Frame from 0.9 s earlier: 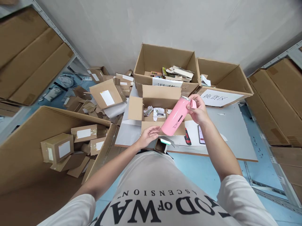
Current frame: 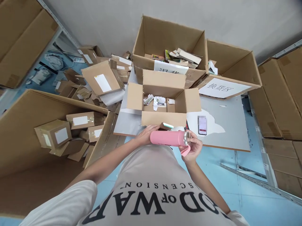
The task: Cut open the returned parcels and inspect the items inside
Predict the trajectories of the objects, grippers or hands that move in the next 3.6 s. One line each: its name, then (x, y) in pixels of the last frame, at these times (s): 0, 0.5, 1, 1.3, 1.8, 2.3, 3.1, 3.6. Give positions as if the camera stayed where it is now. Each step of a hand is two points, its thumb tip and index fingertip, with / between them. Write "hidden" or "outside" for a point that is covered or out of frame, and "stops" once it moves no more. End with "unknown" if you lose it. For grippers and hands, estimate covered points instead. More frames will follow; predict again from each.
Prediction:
pink thermos bottle: (169, 138) (169, 137) (166, 134) (166, 134) (166, 133) (166, 133) (164, 131) (166, 133)
left hand: (159, 142)/(161, 129) (160, 142)/(162, 129) (162, 141)/(163, 129) (161, 143)/(162, 130) (166, 139)/(162, 131) (165, 139)/(163, 130) (162, 137)/(160, 125) (164, 141)/(165, 135)
right hand: (181, 146)/(191, 142) (173, 146)/(179, 141) (166, 140)/(166, 134) (167, 137)/(168, 131) (166, 136)/(168, 132) (165, 137)/(166, 133) (163, 135)/(167, 131) (173, 138)/(177, 130)

